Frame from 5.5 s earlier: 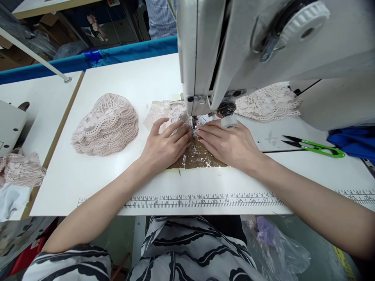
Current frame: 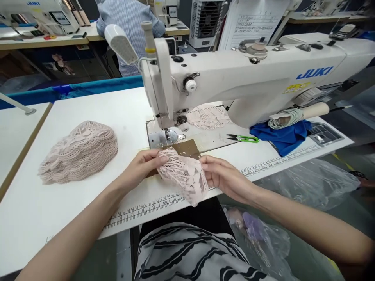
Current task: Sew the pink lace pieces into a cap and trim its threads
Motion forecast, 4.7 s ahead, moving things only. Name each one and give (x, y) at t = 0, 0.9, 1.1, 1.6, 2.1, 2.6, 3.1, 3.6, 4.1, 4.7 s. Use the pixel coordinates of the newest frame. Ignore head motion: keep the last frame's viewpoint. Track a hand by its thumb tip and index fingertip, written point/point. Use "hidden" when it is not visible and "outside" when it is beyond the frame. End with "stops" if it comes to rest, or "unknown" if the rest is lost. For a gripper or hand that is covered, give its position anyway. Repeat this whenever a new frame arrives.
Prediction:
pink lace piece: (185, 174) (162, 186) (165, 178) (166, 171) (165, 171) (165, 170) (161, 171) stops
left hand: (171, 158)/(171, 165) (173, 165)/(172, 168) (169, 159)/(169, 160) (166, 155)/(168, 154) (167, 156)/(169, 156) stops
right hand: (198, 165)/(199, 170) (183, 169)/(184, 166) (173, 161)/(177, 161) (176, 153)/(175, 152) (175, 156)/(173, 155) stops

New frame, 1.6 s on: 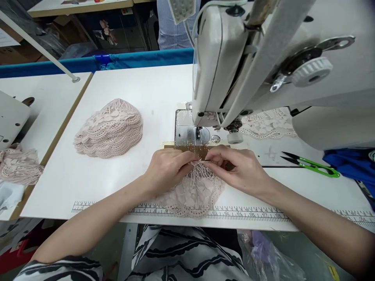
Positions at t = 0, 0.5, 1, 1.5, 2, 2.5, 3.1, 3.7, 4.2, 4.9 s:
pink lace piece: (192, 190) (192, 191) (193, 191) (188, 194) (188, 196) (188, 197) (188, 198) (190, 196) (184, 220) (195, 184)
left hand: (193, 160)/(195, 159) (194, 162)/(196, 162) (196, 166)/(199, 164) (194, 164)/(197, 166) (197, 166)/(199, 169) (198, 169)/(198, 171) (198, 167)/(198, 170) (197, 170)/(205, 162) (210, 195)/(205, 197) (194, 160)/(200, 157)
right hand: (207, 162)/(206, 161) (205, 166)/(202, 164) (207, 164)/(205, 166) (206, 165)/(206, 169) (208, 166)/(207, 170) (207, 167)/(206, 169) (206, 168)/(204, 170) (210, 173)/(204, 176) (208, 185)/(214, 190) (202, 147)/(201, 152)

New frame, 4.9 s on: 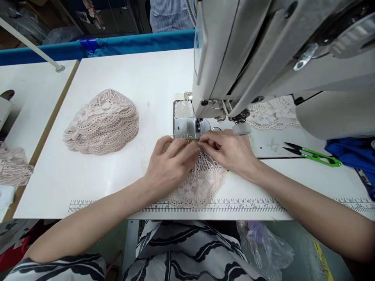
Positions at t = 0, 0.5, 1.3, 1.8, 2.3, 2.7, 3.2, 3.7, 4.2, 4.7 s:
pink lace piece: (197, 180) (199, 173) (199, 165) (200, 164) (201, 160) (200, 157) (199, 146) (203, 134) (202, 138) (200, 141)
left hand: (194, 154)/(201, 151) (198, 159)/(202, 149) (199, 152)/(201, 138) (200, 152)/(202, 137) (198, 150)/(202, 136) (196, 147)/(201, 136) (188, 165)/(187, 167) (190, 136)/(193, 140) (201, 147)/(183, 157) (192, 156)/(203, 147)
right hand: (203, 140)/(201, 145) (225, 134)/(232, 138) (213, 144)/(202, 135) (213, 144)/(204, 134) (214, 143)/(204, 132) (214, 139)/(203, 130) (222, 154)/(218, 160) (225, 133)/(210, 132) (210, 143)/(203, 142) (213, 153)/(205, 155)

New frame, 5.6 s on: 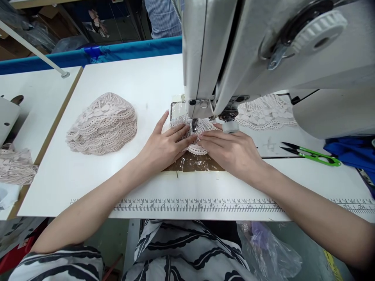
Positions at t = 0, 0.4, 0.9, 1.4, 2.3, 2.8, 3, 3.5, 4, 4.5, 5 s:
pink lace piece: (196, 136) (195, 136) (196, 132) (194, 131) (196, 132) (192, 134) (192, 134) (191, 130) (189, 125) (188, 124) (187, 121)
left hand: (187, 144)/(198, 137) (187, 145)/(198, 135) (192, 145)/(195, 148) (186, 141)/(196, 136) (199, 145)/(196, 146) (190, 154)/(197, 148) (189, 154)/(198, 148) (190, 149)/(198, 143) (189, 141)/(198, 133) (190, 151)/(199, 143) (191, 147)/(197, 138)
right hand: (209, 142)/(200, 144) (210, 140)/(198, 143) (202, 142)/(198, 144) (208, 133)/(197, 135) (202, 137)/(197, 137) (204, 152)/(200, 152) (205, 152)/(199, 153) (205, 146)/(200, 147) (203, 140)/(198, 139) (201, 146)/(199, 139) (202, 142)/(197, 134)

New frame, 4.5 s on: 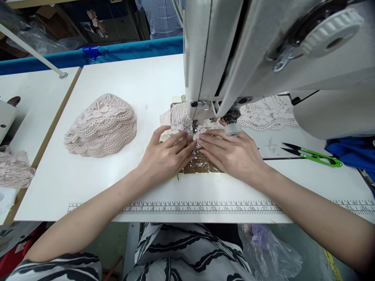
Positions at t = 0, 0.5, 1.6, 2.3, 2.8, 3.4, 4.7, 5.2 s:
pink lace piece: (189, 126) (187, 122) (185, 116) (195, 155) (198, 155) (198, 154) (199, 147) (198, 144)
left hand: (190, 153)/(200, 144) (191, 148)/(198, 139) (190, 142)/(196, 133) (186, 142)/(193, 136) (193, 152)/(199, 138) (195, 152)/(199, 137) (187, 155)/(196, 144) (187, 149)/(195, 139)
right hand: (202, 147)/(199, 141) (203, 143)/(197, 135) (201, 142)/(197, 131) (206, 147)/(195, 147) (206, 143)/(201, 134) (205, 143)/(202, 136) (209, 153)/(200, 155) (212, 148)/(198, 150)

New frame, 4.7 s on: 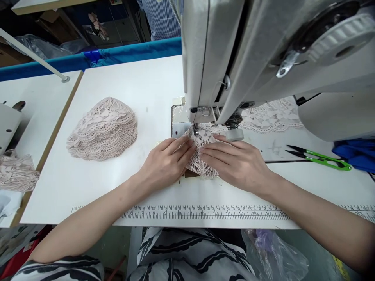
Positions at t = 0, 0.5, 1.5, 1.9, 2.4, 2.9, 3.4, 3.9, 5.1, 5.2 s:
pink lace piece: (200, 151) (199, 147) (198, 141) (197, 134) (194, 130) (192, 123) (188, 118) (187, 116) (187, 166) (189, 167)
left hand: (188, 158)/(197, 147) (188, 152)/(197, 142) (187, 150)/(197, 143) (190, 157)/(198, 149) (191, 155)/(198, 144) (193, 154)/(196, 139) (195, 149)/(197, 133) (190, 141)/(190, 125) (201, 167)/(199, 145) (196, 167)/(199, 152)
right hand: (211, 156)/(201, 158) (214, 151)/(199, 153) (211, 148)/(198, 147) (208, 151)/(200, 149) (209, 147)/(200, 144) (211, 145)/(199, 141) (212, 143)/(194, 140) (214, 140)/(200, 138) (200, 163)/(197, 161) (200, 165)/(196, 157)

